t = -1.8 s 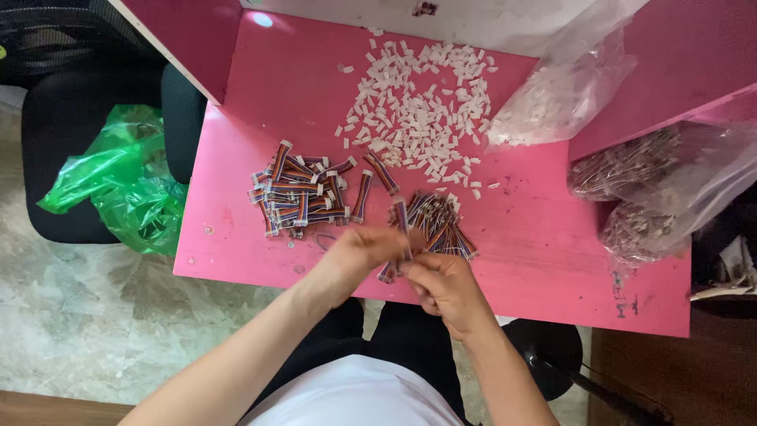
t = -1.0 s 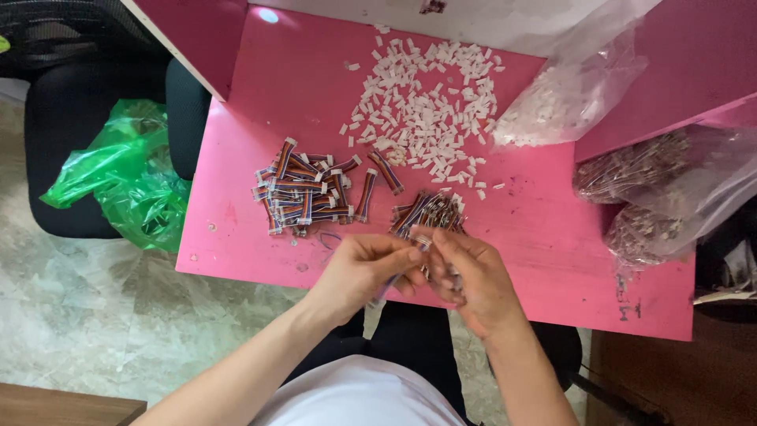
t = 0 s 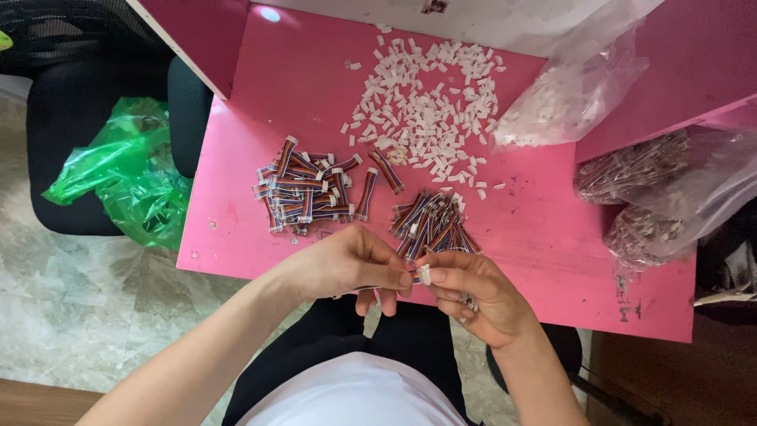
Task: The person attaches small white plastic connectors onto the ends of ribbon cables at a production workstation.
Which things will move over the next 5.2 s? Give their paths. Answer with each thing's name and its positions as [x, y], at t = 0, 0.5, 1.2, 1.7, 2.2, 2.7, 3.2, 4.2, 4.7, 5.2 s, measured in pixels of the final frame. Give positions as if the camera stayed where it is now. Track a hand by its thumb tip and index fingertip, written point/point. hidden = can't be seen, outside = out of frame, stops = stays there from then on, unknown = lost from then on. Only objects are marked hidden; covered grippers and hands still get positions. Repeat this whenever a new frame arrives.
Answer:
multicolored ribbon cable: [384, 285] [405, 273] [405, 269] [405, 261] [405, 253] [398, 253] [320, 176] [313, 184] stops
multicolored ribbon cable: [397, 259] [397, 259] [397, 259] [397, 259] [397, 259] [397, 259] [397, 259] [403, 255] [406, 245] [407, 288]
handful of white connectors: [470, 304] [469, 302] [465, 301] [450, 267] [451, 262] [440, 267] [477, 273] [431, 310] [434, 279] hidden
small white connector: [425, 275] [422, 270] [418, 270] [414, 262] [418, 252] [410, 255] hidden hidden hidden hidden
left hand: [405, 280]/[404, 295] [404, 279]/[403, 293] [404, 277]/[401, 284] [400, 269]/[395, 279] [404, 265]/[398, 271] [395, 263]/[388, 265] [341, 204]/[335, 173] [394, 257]/[393, 262] [406, 236]/[419, 241] [425, 266]/[432, 272]
right hand: [441, 276]/[425, 265] [436, 271]/[420, 262] [434, 270]/[422, 262] [419, 268]/[415, 259] [423, 258]/[418, 249] [412, 262]/[407, 255] [477, 234]/[459, 240] [416, 278]/[400, 284] [405, 277]/[403, 279] [436, 246]/[425, 246]

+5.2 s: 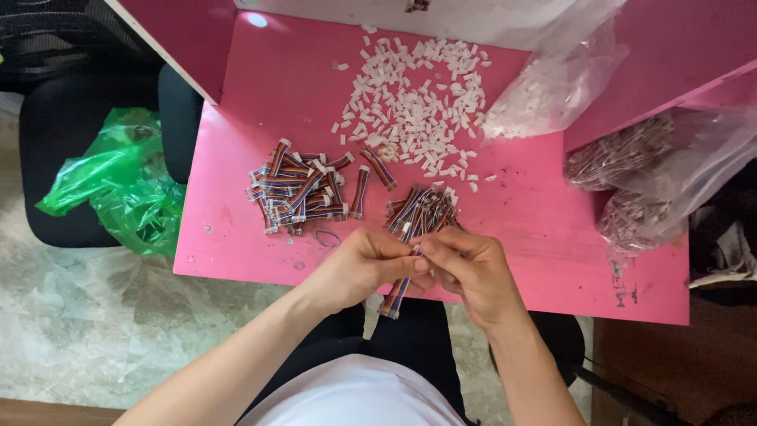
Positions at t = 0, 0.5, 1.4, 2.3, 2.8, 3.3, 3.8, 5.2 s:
multicolored ribbon cable: [400, 285] [399, 283] [383, 280] [402, 272] [365, 286] [364, 281] [397, 266] [382, 271]
handful of white connectors: hidden hidden [445, 284] [450, 303] [461, 297] [462, 297] [447, 270] [452, 292]
left hand: [421, 265]/[428, 271] [419, 266]/[427, 268] [405, 256]/[410, 269] [406, 273]/[414, 281] [402, 277]/[399, 288] [399, 271]/[400, 279] [397, 270]/[390, 280] [401, 255]/[397, 265]
right hand: [432, 246]/[421, 246] [434, 247]/[424, 246] [432, 242]/[417, 244] [421, 268]/[405, 257] [432, 271]/[413, 261] [430, 269]/[414, 259] [418, 270]/[411, 260] [424, 266]/[414, 253]

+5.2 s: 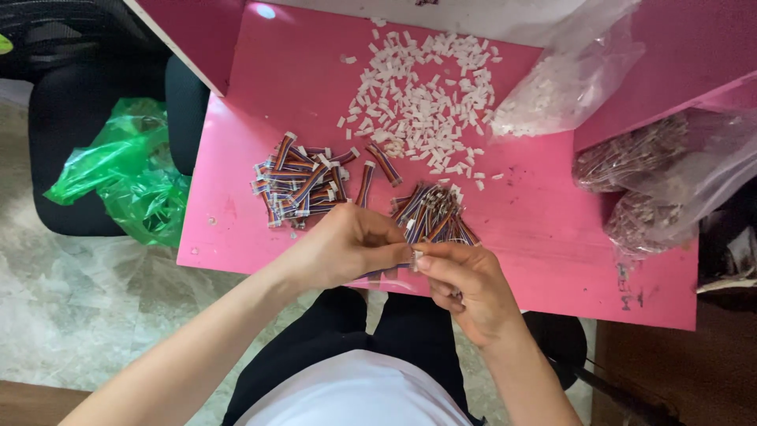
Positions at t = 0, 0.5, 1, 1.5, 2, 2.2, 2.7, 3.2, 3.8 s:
multicolored ribbon cable: [386, 269] [399, 253] [396, 262] [400, 248] [395, 247] [393, 248] [390, 246] [394, 248] [329, 172]
handful of white connectors: [455, 291] [453, 263] [444, 271] [445, 261] [451, 286] [450, 287] [451, 286] [446, 289] [470, 280]
left hand: [405, 254]/[400, 264] [402, 264]/[392, 276] [390, 264]/[384, 273] [390, 257]/[392, 254] [400, 260]/[392, 253] [397, 267]/[388, 258] [404, 263]/[398, 254] [400, 263]/[396, 258] [403, 238]/[386, 220]
right hand: [428, 265]/[418, 252] [425, 260]/[417, 251] [411, 269]/[407, 256] [421, 256]/[414, 246] [429, 249]/[414, 238] [429, 252]/[413, 240] [430, 251]/[421, 240] [424, 255]/[415, 244] [471, 242]/[456, 243]

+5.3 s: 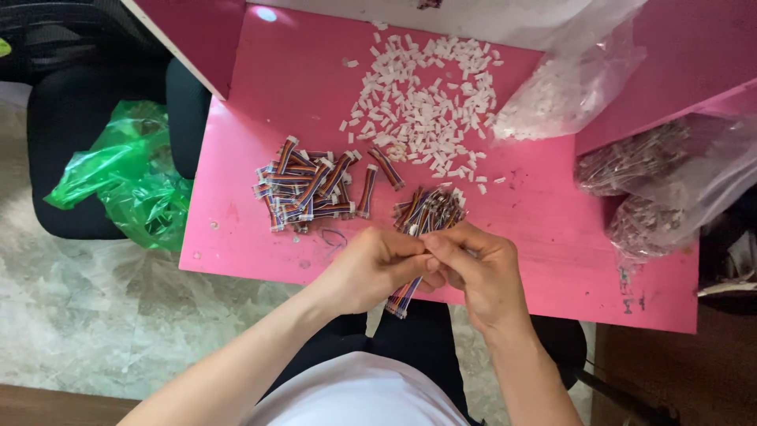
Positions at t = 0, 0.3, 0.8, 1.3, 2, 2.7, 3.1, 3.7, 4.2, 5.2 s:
multicolored ribbon cable: [408, 285] [398, 278] [402, 256] [411, 278] [412, 284] [418, 286] [374, 289] [370, 287] [369, 287] [401, 269]
handful of white connectors: hidden [460, 283] [454, 278] [451, 295] [465, 310] [461, 313] [472, 306] [473, 309] [470, 310] [457, 278]
small white connector: hidden hidden hidden [425, 273] [425, 272] [434, 285] [429, 276] [427, 276] [424, 280] [417, 267]
left hand: [429, 264]/[435, 274] [423, 253]/[430, 265] [412, 250]/[421, 257] [413, 278]/[421, 291] [414, 286]/[419, 298] [420, 292]/[422, 303] [410, 284]/[409, 300] [411, 284]/[408, 298] [406, 283]/[405, 293] [400, 278]/[393, 287]
right hand: [437, 240]/[430, 242] [446, 235]/[423, 239] [463, 239]/[438, 227] [438, 258]/[413, 250] [436, 284]/[419, 264] [438, 279]/[425, 270] [446, 277]/[433, 267] [442, 278]/[427, 269] [438, 281]/[426, 271] [424, 271]/[419, 264]

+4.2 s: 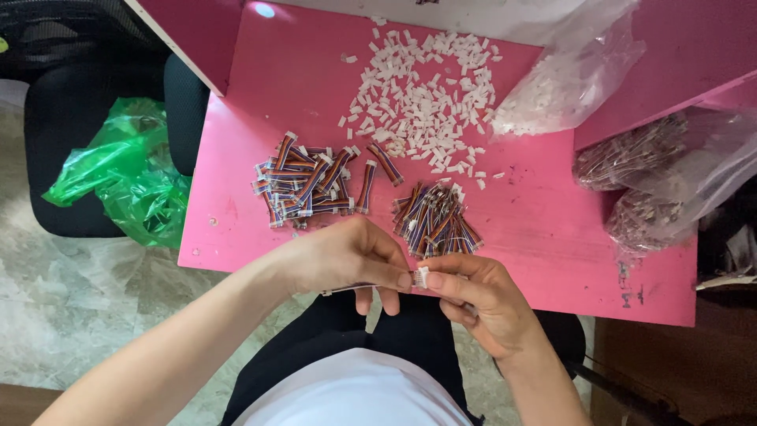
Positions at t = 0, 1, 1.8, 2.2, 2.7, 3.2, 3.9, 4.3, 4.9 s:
multicolored ribbon cable: [367, 285] [399, 267] [392, 264] [393, 255] [391, 248] [295, 193] stops
handful of white connectors: [468, 308] [456, 275] [447, 273] [446, 268] [436, 262] [445, 277] [455, 294] [453, 284] hidden
small white connector: [422, 278] [416, 264] [405, 265] [407, 251] [404, 249] hidden hidden hidden hidden
left hand: [404, 281]/[404, 291] [398, 276]/[391, 285] [391, 271]/[388, 282] [394, 275]/[387, 272] [389, 256]/[386, 248] [424, 262]/[406, 257] [421, 233]/[422, 252] [420, 218]/[438, 243] [430, 244]/[439, 249]
right hand: [437, 279]/[425, 269] [422, 269]/[418, 262] [410, 270]/[406, 260] [413, 259]/[408, 252] [409, 253]/[403, 247] [474, 247]/[463, 251] [450, 247]/[447, 262] [440, 261]/[434, 263] [433, 263]/[430, 268]

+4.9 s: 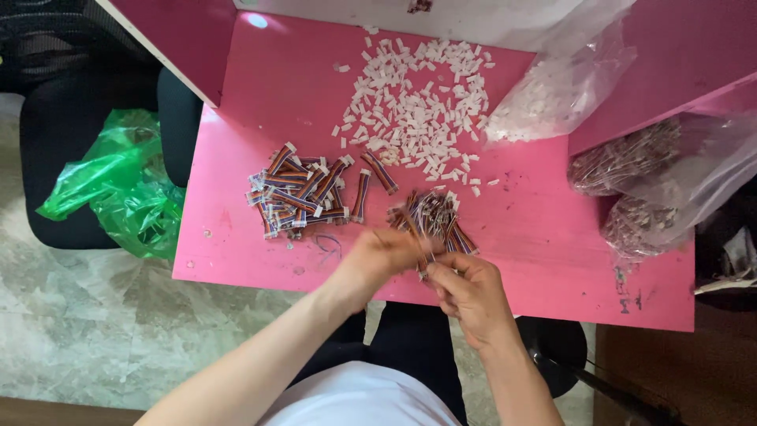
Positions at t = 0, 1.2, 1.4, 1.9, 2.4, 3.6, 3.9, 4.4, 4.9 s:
multicolored ribbon cable: [420, 243] [401, 310] [397, 287] [402, 263] [413, 291] [405, 287] [404, 282] stops
handful of white connectors: hidden hidden hidden [477, 303] [466, 311] [473, 317] [467, 304] [458, 285] [450, 288]
small white connector: hidden hidden hidden [449, 257] [427, 272] [423, 284] [421, 281] [417, 276] [413, 278]
left hand: [426, 249]/[435, 253] [429, 278]/[438, 294] [424, 257]/[432, 268] [412, 258]/[427, 263] [421, 294]/[434, 303] [408, 290]/[403, 306] [406, 287]/[407, 295] [391, 279]/[398, 290] [387, 280]/[390, 282]
right hand: [430, 267]/[427, 273] [444, 252]/[421, 253] [442, 245]/[425, 248] [462, 259]/[439, 230] [444, 264]/[435, 263] [440, 285]/[424, 275] [434, 283]/[422, 276] [426, 283]/[419, 273] [421, 281]/[415, 270]

